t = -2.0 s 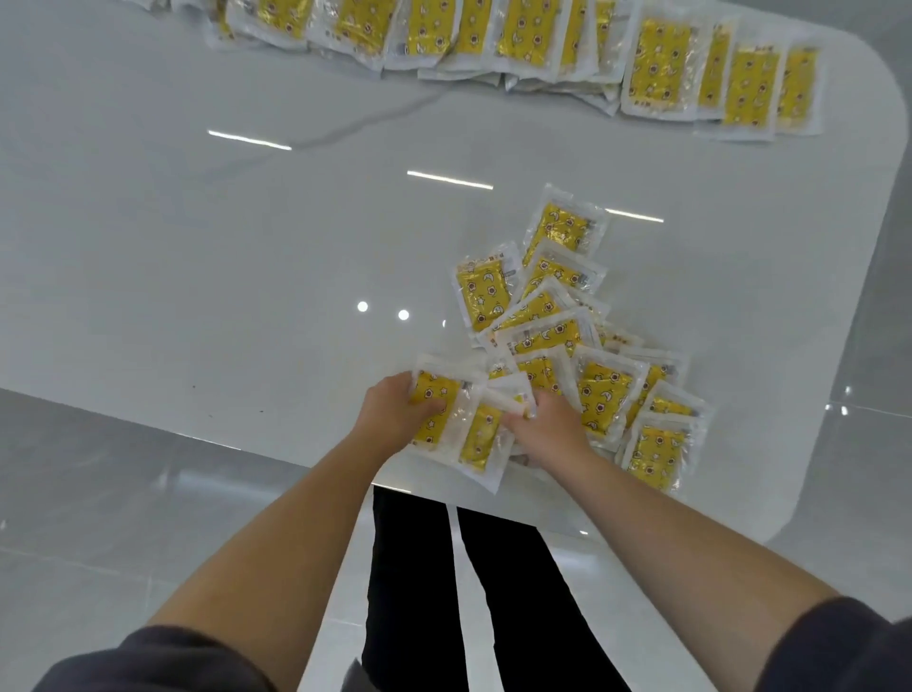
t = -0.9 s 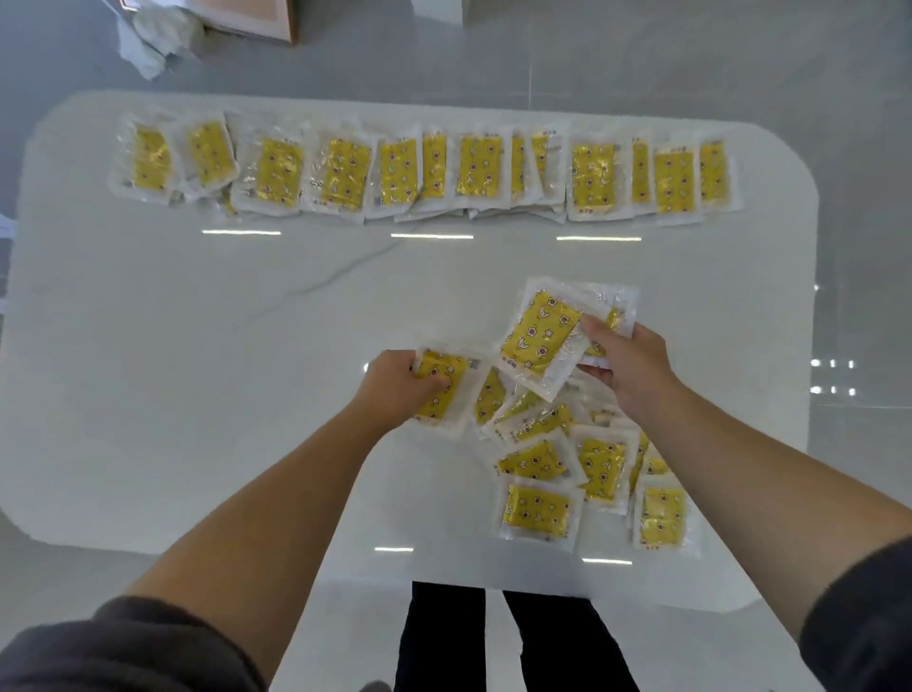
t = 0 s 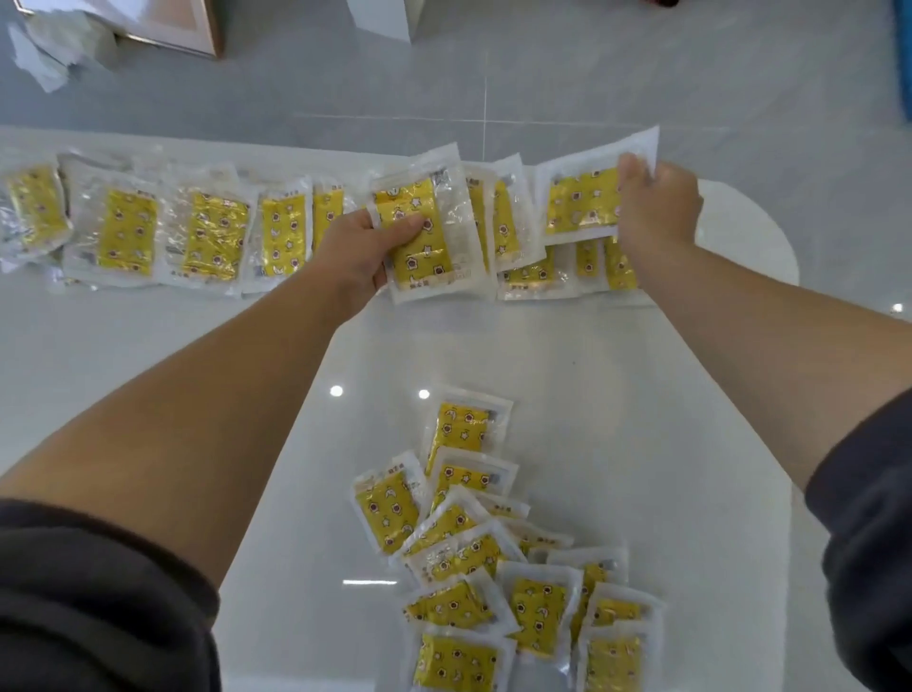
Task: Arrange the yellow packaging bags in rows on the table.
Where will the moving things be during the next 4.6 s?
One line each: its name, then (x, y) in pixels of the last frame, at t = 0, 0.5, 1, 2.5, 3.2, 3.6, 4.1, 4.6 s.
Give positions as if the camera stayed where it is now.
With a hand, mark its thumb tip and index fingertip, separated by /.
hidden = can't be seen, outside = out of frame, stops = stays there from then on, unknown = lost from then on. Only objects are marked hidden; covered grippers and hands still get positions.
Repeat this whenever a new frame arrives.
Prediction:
yellow packaging bag: (584, 201) (604, 251) (595, 250) (603, 253) stops
yellow packaging bag: (416, 233) (413, 233) (341, 236) (346, 243) stops
yellow packaging bag: (467, 479) (467, 479) (467, 479) (452, 460) (461, 447) (471, 441) (408, 387) (267, 247)
yellow packaging bag: (462, 428) (462, 428) (462, 428) (462, 428) (452, 406) (457, 397) (402, 354) (257, 229)
yellow packaging bag: (388, 508) (388, 508) (388, 508) (400, 506) (413, 514) (394, 521) (153, 397) (39, 178)
yellow packaging bag: (445, 524) (445, 524) (445, 524) (445, 524) (449, 524) (430, 543) (267, 421) (163, 238)
left hand: (422, 227)/(423, 223) (419, 220)/(398, 233) (324, 216)/(304, 212) (403, 491)/(376, 500) (450, 532)/(409, 471) (417, 529)/(407, 511) (244, 404)/(242, 388) (152, 208)/(121, 197)
right hand: (629, 157)/(633, 197) (626, 186)/(624, 214) (549, 221)/(540, 216) (479, 428)/(492, 455) (482, 409)/(479, 420) (497, 406)/(496, 415) (437, 339)/(435, 358) (283, 205)/(278, 208)

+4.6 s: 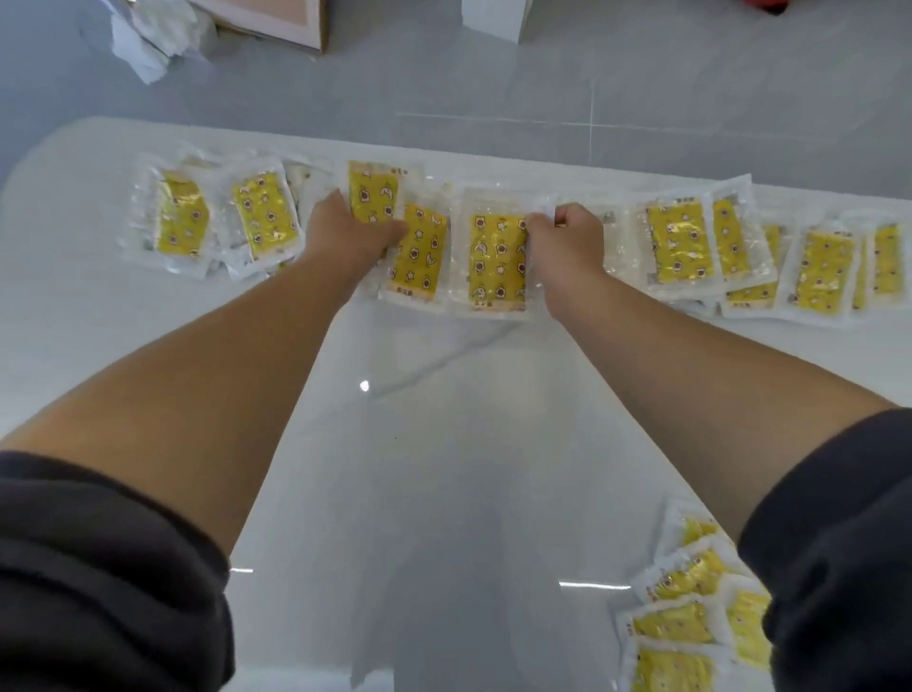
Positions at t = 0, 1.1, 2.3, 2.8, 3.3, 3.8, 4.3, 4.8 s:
yellow packaging bag: (499, 260) (412, 271) (408, 260) stops
yellow packaging bag: (499, 243) (477, 242) stops
yellow packaging bag: (373, 195) (123, 189) hidden hidden hidden (365, 373) hidden hidden
yellow packaging bag: (419, 251) (233, 214) (272, 250) (272, 250) (272, 250) (272, 250) hidden hidden
yellow packaging bag: (675, 620) (675, 620) (675, 620) (685, 616) (678, 629) (699, 548) (710, 268) (685, 209)
yellow packaging bag: (667, 669) (667, 669) (667, 669) (685, 671) (681, 669) (709, 591) (722, 315) (703, 251)
yellow packaging bag: (801, 672) (801, 672) (801, 672) (802, 661) (794, 675) (828, 596) (794, 327) (778, 281)
yellow packaging bag: (819, 618) (819, 618) (819, 618) (819, 618) (836, 624) (896, 554) (820, 277) (783, 227)
left hand: (409, 221)/(375, 208) (214, 228)/(191, 196) (686, 669)/(665, 603) (694, 664)/(657, 603) (683, 664)/(657, 638) (730, 585)/(702, 571) (734, 289)/(701, 294) (706, 223)/(681, 228)
right hand: (540, 221)/(543, 224) (402, 196)/(396, 178) (807, 643)/(809, 602) (808, 662)/(884, 623) (812, 659)/(833, 660) (911, 602)/outside (854, 303)/(890, 331) (837, 230)/(859, 234)

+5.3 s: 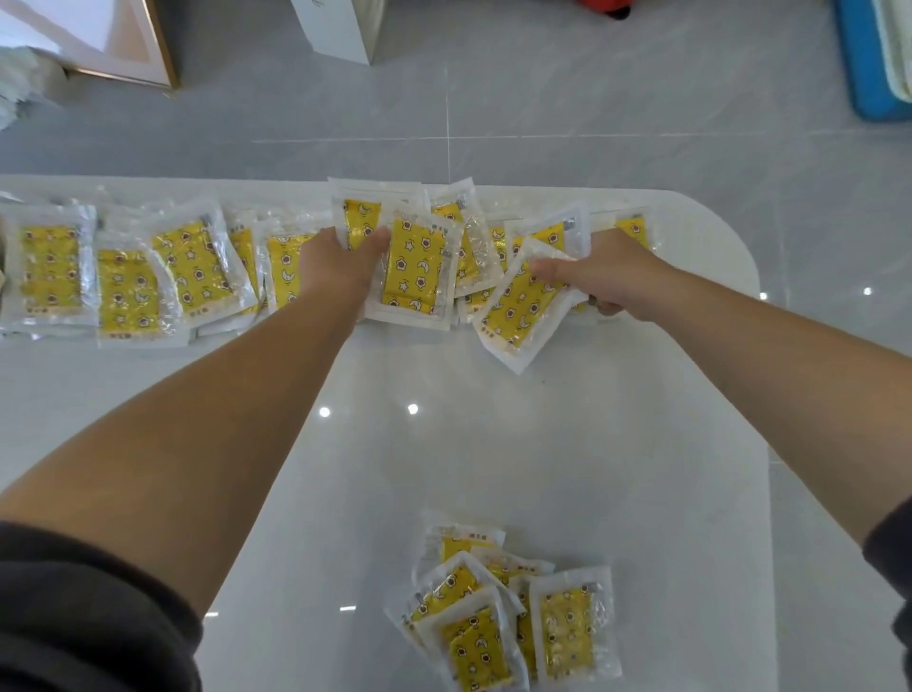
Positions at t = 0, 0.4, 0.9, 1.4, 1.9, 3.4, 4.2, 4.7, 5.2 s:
yellow packaging bag: (363, 220) (361, 222) (358, 223) (346, 215) (294, 262) stops
yellow packaging bag: (522, 304) (492, 335) (490, 351) (582, 266) (596, 273) stops
yellow packaging bag: (549, 237) (541, 270) stops
yellow packaging bag: (445, 592) (445, 592) (445, 592) (445, 592) (445, 592) (454, 594) (232, 502) (85, 279) (5, 261)
yellow packaging bag: (476, 649) (476, 649) (476, 649) (476, 649) (476, 649) (482, 657) (316, 538) (145, 326) (85, 255)
yellow packaging bag: (567, 631) (567, 631) (567, 631) (567, 631) (567, 631) (562, 619) (485, 545) (215, 351) (150, 289)
yellow packaging bag: (524, 635) (524, 635) (524, 635) (524, 635) (524, 635) (526, 629) (425, 527) (161, 353) (112, 275)
left hand: (384, 224)/(367, 246) (384, 228)/(363, 249) (377, 228)/(351, 238) (351, 204)/(344, 232) (275, 253)/(250, 251) (464, 636)/(430, 627) (275, 543)/(261, 507) (91, 293)/(109, 301) outside
right hand: (523, 261)/(560, 275) (561, 306)/(567, 301) (496, 347)/(533, 360) (623, 253)/(630, 259) (615, 270)/(631, 252) (526, 605)/(573, 610) (451, 525)/(449, 508) (154, 338)/(201, 324) (96, 259)/(177, 264)

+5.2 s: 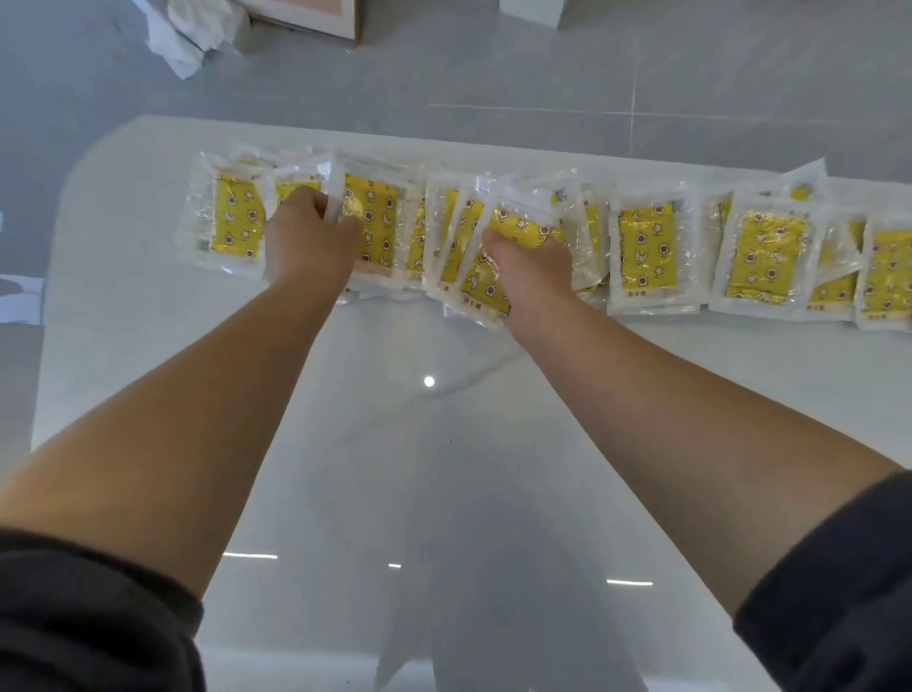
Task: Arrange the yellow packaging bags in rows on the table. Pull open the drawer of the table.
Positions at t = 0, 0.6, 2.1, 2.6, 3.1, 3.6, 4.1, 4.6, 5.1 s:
yellow packaging bag: (452, 221) (471, 231) stops
yellow packaging bag: (506, 260) (618, 234) (656, 251) stops
yellow packaging bag: (465, 243) (559, 249) stops
yellow packaging bag: (756, 552) (756, 552) (762, 538) (687, 516) (384, 333) (234, 216) (234, 227) stops
yellow packaging bag: (807, 585) (807, 585) (793, 599) (745, 564) (498, 347) (336, 238) (331, 244) stops
left hand: (346, 218)/(335, 216) (467, 272)/(477, 222) (779, 566)/(734, 528) (705, 520)/(695, 522) (340, 333)/(357, 341) (174, 198)/(192, 207) (344, 378)/(298, 338) (562, 669)/(543, 588) (608, 686)/(580, 596)
right hand: (486, 227)/(518, 235) (601, 205)/(638, 200) (819, 561)/(844, 539) (748, 561)/(735, 552) (513, 356)/(506, 352) (347, 247)/(356, 243) (465, 396)/(456, 373) (684, 623)/(619, 560) (705, 623)/(641, 565)

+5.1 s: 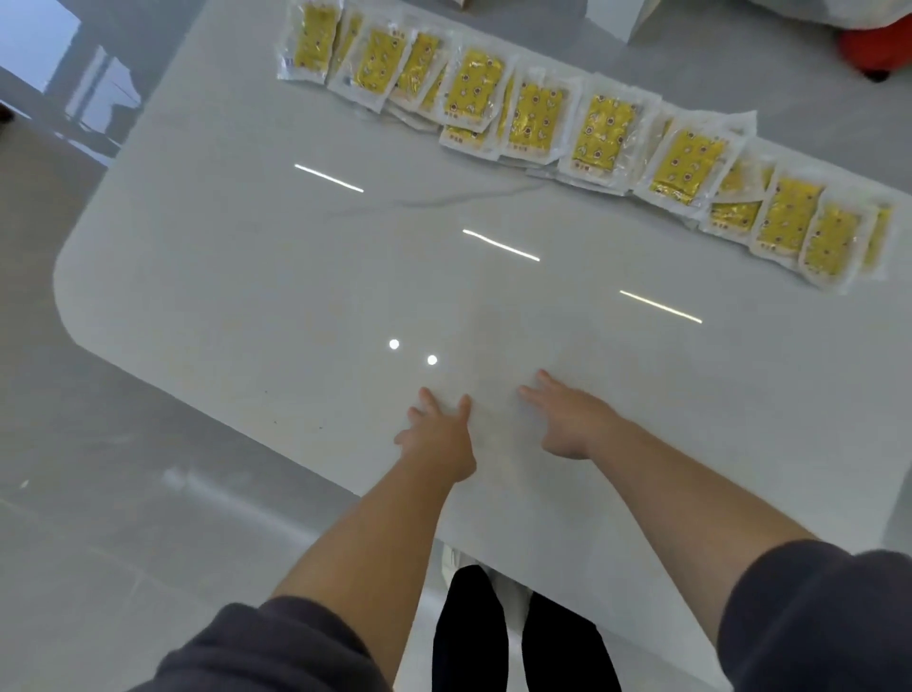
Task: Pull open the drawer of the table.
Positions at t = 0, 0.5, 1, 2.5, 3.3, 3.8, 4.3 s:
left hand: (458, 455)/(464, 391) (670, 468)/(672, 393) (698, 471)/(687, 398) (792, 314)/(737, 287) (797, 293)/(729, 255) (660, 178)/(628, 195) (553, 74)/(503, 83)
right hand: (551, 433)/(520, 388) (767, 447)/(729, 392) (789, 433)/(735, 395) (853, 176)/(832, 192) (817, 91)/(756, 147) (712, 36)/(685, 71) (586, 88)/(569, 106)

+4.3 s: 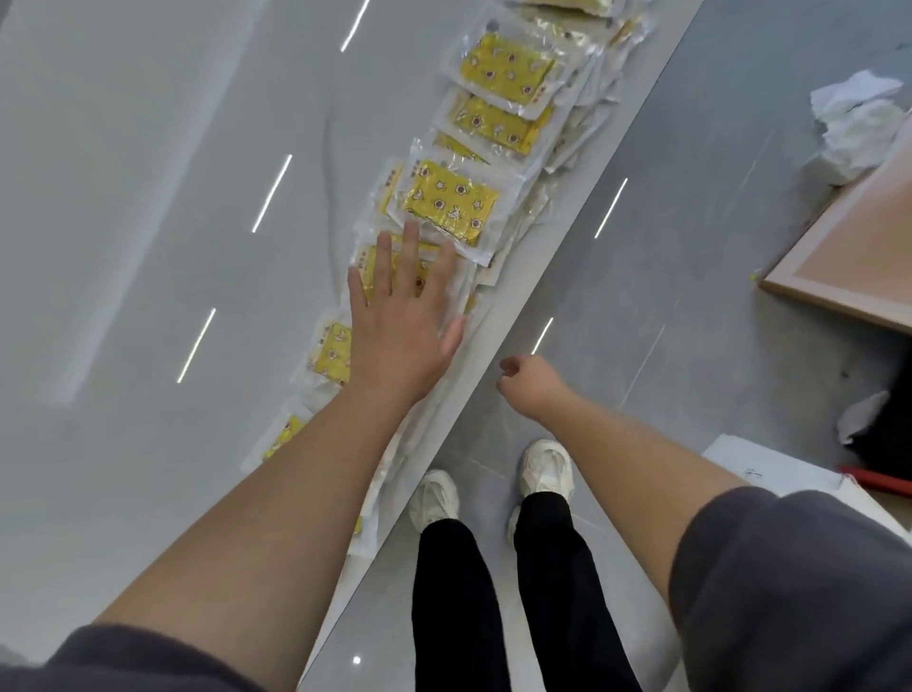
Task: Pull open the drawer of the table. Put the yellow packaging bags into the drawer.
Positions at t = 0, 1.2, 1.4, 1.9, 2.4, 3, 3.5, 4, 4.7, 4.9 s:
yellow packaging bag: (216, 616) (216, 616) (216, 616) (216, 616) (216, 616) (216, 616) (216, 616) (217, 633) (184, 648) (178, 650)
yellow packaging bag: (248, 571) (248, 571) (248, 571) (248, 571) (248, 571) (248, 571) (248, 571) (227, 568) (219, 573) (217, 574)
white table drawer with wood-grain bottom: hidden (527, 351) (531, 360) (543, 366) (544, 386) (558, 403) stops
left hand: (459, 313)/(444, 240) (461, 321)/(438, 254) (460, 346)/(444, 279) (518, 521)/(520, 484) (533, 550)/(538, 536) (294, 588)/(288, 592) (228, 594)/(184, 561) (230, 614)/(185, 578) (189, 605)/(172, 613) (184, 596)/(173, 600)
right hand: (506, 381)/(505, 365) (560, 430)/(542, 393) (581, 445)/(562, 405) (619, 477)/(594, 425) (609, 490)/(595, 460) (411, 594)/(406, 595) (261, 602)/(265, 589) (263, 605)/(249, 555) (244, 579)/(241, 547) (217, 595)/(225, 571)

